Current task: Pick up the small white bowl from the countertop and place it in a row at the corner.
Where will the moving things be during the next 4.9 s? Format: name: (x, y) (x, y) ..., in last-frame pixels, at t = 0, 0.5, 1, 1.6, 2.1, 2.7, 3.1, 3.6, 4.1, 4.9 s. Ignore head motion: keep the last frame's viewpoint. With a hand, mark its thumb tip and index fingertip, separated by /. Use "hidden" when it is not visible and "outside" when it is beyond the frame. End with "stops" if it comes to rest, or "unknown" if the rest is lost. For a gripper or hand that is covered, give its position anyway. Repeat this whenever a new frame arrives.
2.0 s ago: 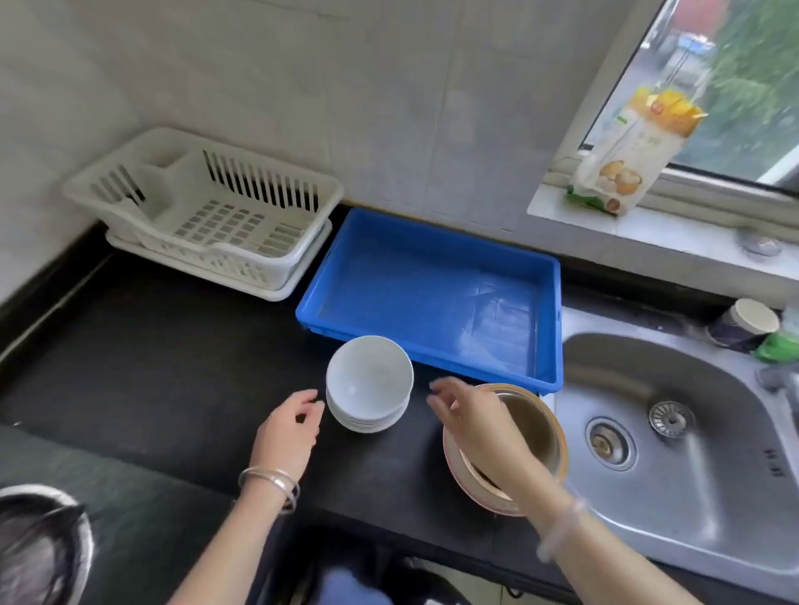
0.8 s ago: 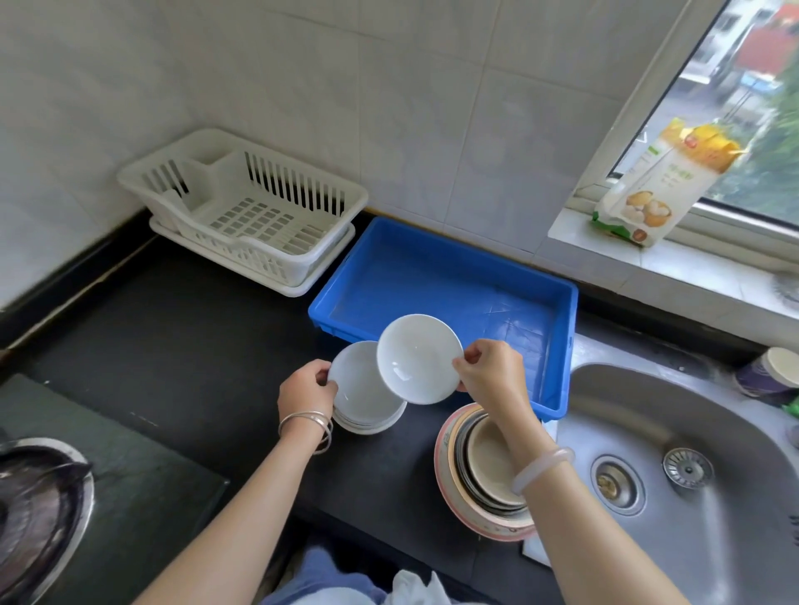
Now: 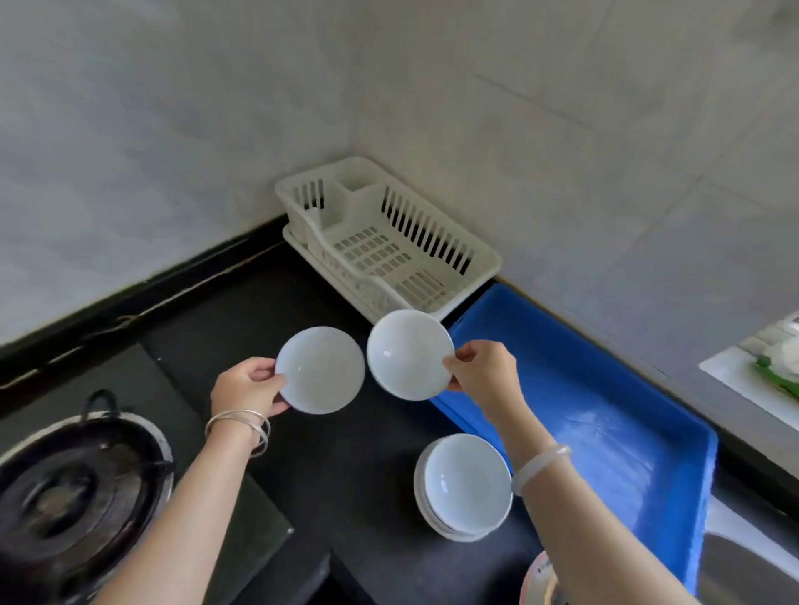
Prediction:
small white bowl: (409, 354) (299, 300) (275, 281) (273, 280) (260, 264) (255, 259) stops
small bluish-white bowl: (320, 369) (214, 330) (206, 308) (207, 303) (200, 291) stops
small white bowl: (467, 484) (467, 484) (467, 484) (467, 484) (467, 484) (467, 484) (467, 484) (464, 481) (466, 482) (522, 466)
left hand: (282, 380)/(282, 361) (190, 348)/(180, 338) (185, 326)/(175, 319) (194, 319)/(184, 317) (190, 308)/(179, 306) (191, 311)/(193, 305) (284, 357)/(290, 357) (426, 464)/(426, 445) (425, 463)/(424, 448) (428, 447)/(438, 442)
right hand: (454, 362)/(449, 367) (333, 306)/(329, 303) (303, 289)/(303, 284) (290, 285)/(298, 283) (275, 271)/(285, 268) (274, 261)/(283, 269) (353, 319)/(345, 322) (488, 472)/(492, 453) (511, 461)/(512, 476) (561, 473)/(566, 498)

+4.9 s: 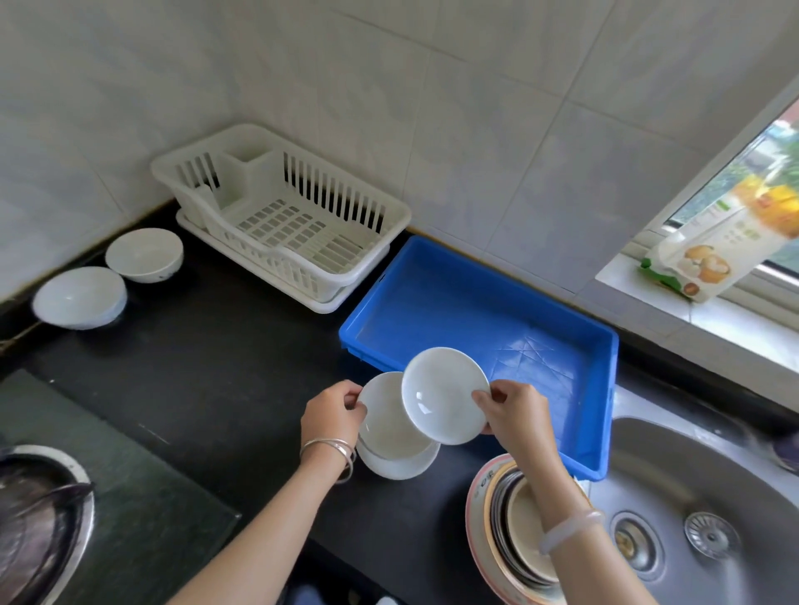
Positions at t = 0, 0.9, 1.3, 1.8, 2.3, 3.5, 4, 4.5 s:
small white bowl: (444, 395) (235, 308) (218, 297) (217, 301) (202, 285) stops
small white bowl: (392, 417) (160, 352) (142, 340) (147, 343) (140, 334) stops
small white bowl: (402, 462) (402, 462) (402, 462) (402, 462) (402, 462) (402, 462) (399, 430) (407, 427)
left hand: (359, 401)/(368, 394) (127, 376)/(121, 367) (115, 365)/(105, 358) (119, 370)/(111, 365) (127, 360)/(116, 357) (252, 384)/(256, 377) (360, 438)/(359, 411) (363, 440)/(363, 420)
right hand: (481, 394)/(486, 413) (270, 315)/(271, 316) (254, 307)/(256, 299) (245, 306)/(258, 302) (230, 298)/(243, 289) (365, 343)/(358, 347) (426, 428)/(435, 422) (453, 415)/(450, 428)

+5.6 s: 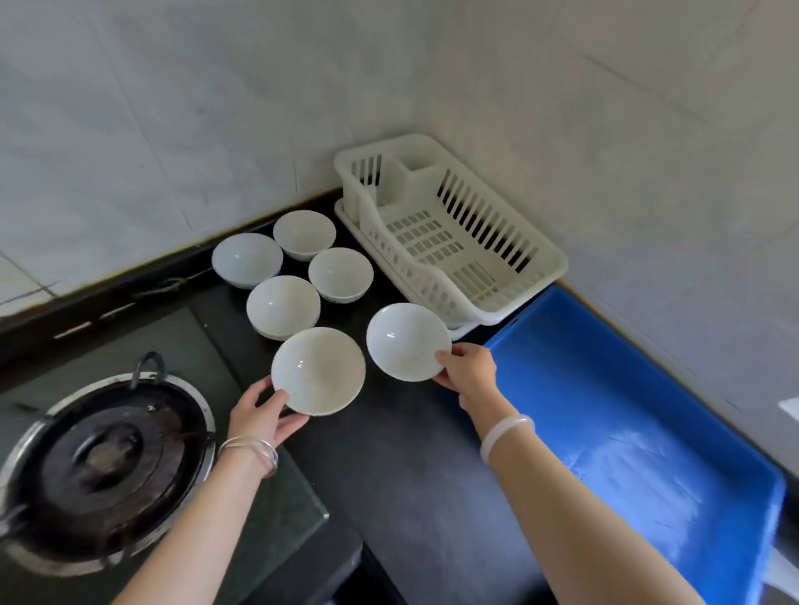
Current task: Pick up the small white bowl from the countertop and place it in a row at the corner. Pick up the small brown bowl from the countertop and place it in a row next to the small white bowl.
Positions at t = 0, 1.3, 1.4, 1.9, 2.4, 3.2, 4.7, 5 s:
small white bowl: (408, 342) (379, 325) stops
small brown bowl: hidden hidden hidden hidden hidden hidden outside (578, 560)
left hand: (288, 392)/(281, 375) (283, 387)/(279, 379) (284, 388)/(280, 380) (285, 391)/(284, 385) (440, 477)/(439, 460) outside (638, 604)/outside (539, 524)/(538, 534)
right hand: (439, 353)/(439, 349) (406, 340)/(403, 339) (406, 340)/(404, 339) (410, 338)/(407, 341) (568, 480)/(555, 469) outside outside outside

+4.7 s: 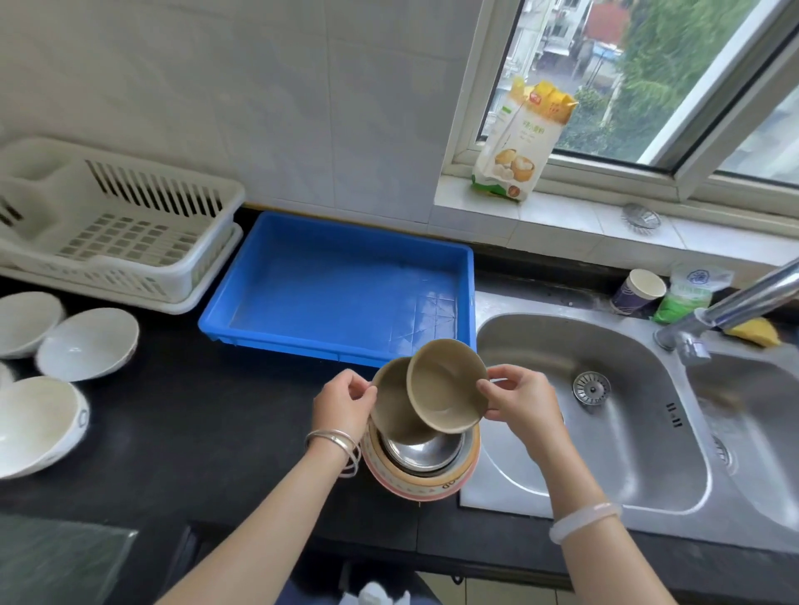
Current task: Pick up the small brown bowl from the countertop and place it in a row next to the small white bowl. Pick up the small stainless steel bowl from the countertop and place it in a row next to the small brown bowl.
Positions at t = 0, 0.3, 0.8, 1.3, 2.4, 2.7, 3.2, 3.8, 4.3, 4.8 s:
small brown bowl: (447, 385) (376, 357) (220, 363) (167, 363) stops
small brown bowl: (402, 403) (321, 390) (157, 427) (122, 439) stops
small stainless steel bowl: (424, 447) (424, 447) (424, 447) (424, 447) (424, 447) (424, 447) (422, 425) (455, 404) (463, 402) (389, 373)
small stainless steel bowl: hidden hidden hidden hidden hidden hidden hidden (416, 432) (417, 418) (322, 406)
left hand: (372, 385)/(371, 391) (281, 389)/(279, 396) (119, 454)/(114, 458) (91, 471)/(83, 472) (85, 473)/(70, 466) (196, 426)/(192, 403) (389, 412)/(386, 394) (394, 408)/(390, 404) (386, 397)/(386, 400) (279, 415)/(278, 411)
right hand: (478, 382)/(478, 379) (411, 356)/(411, 355) (263, 350)/(261, 352) (210, 356)/(207, 353) (219, 355)/(220, 352) (348, 370)/(340, 367) (452, 413)/(461, 412) (489, 403)/(496, 408) (496, 402)/(492, 401) (423, 366)/(422, 366)

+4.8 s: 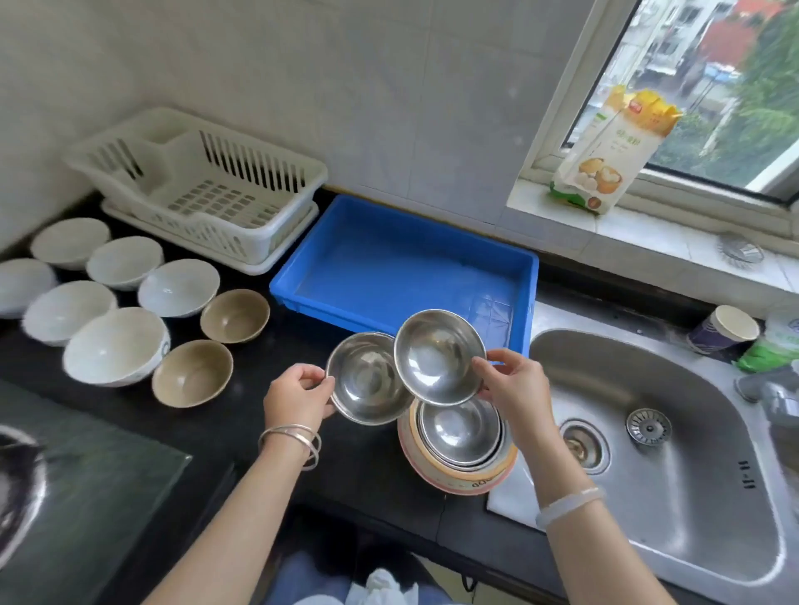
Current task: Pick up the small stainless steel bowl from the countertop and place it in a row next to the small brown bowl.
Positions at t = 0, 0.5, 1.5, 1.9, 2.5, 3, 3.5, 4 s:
small stainless steel bowl: (439, 357) (317, 345) (298, 338) stops
small stainless steel bowl: (370, 378) (270, 408) (267, 406) (265, 405) (259, 403) stops
small stainless steel bowl: (459, 428) (459, 428) (459, 428) (459, 428) (459, 428) (464, 423) (478, 417) (509, 406)
wider stainless steel bowl: hidden hidden hidden hidden hidden hidden (444, 443) (456, 430)
left hand: (330, 377)/(330, 373) (230, 420)/(225, 418) (224, 418)/(221, 412) (214, 415)/(213, 406) (380, 396)/(375, 383) (427, 413)/(422, 389) (424, 411)/(420, 391) (424, 406)/(422, 392)
right hand: (474, 358)/(473, 359) (354, 346)/(351, 348) (326, 341)/(330, 342) (332, 341)/(330, 344) (491, 404)/(496, 398) (501, 423)/(510, 405) (518, 412)/(518, 421) (546, 411)/(544, 422)

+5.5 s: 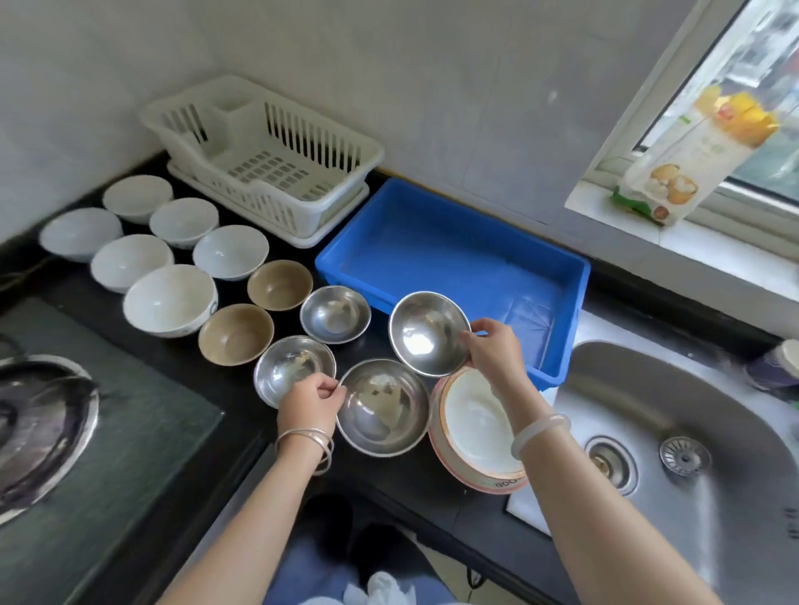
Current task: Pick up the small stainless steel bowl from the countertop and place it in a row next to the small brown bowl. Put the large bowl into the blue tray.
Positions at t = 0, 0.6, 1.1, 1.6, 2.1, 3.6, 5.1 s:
small stainless steel bowl: (429, 333) (399, 348) (396, 348) stops
wider stainless steel bowl: (383, 407) (367, 421) (366, 419) (365, 415) (363, 407) stops
large white bowl with orange rim: (489, 422) (489, 422) (489, 422) (489, 422) (489, 422) (529, 418) (588, 515)
left hand: (342, 386)/(340, 389) (327, 415)/(327, 421) (334, 427)/(332, 424) (328, 421)/(333, 419) (326, 387)/(327, 378) (482, 374)/(502, 360) (540, 447)/(544, 424)
right hand: (464, 337)/(461, 336) (441, 345)/(434, 349) (437, 348)/(433, 352) (428, 349)/(425, 352) (474, 340)/(469, 328) (592, 454)/(579, 465) (666, 532)/(676, 532)

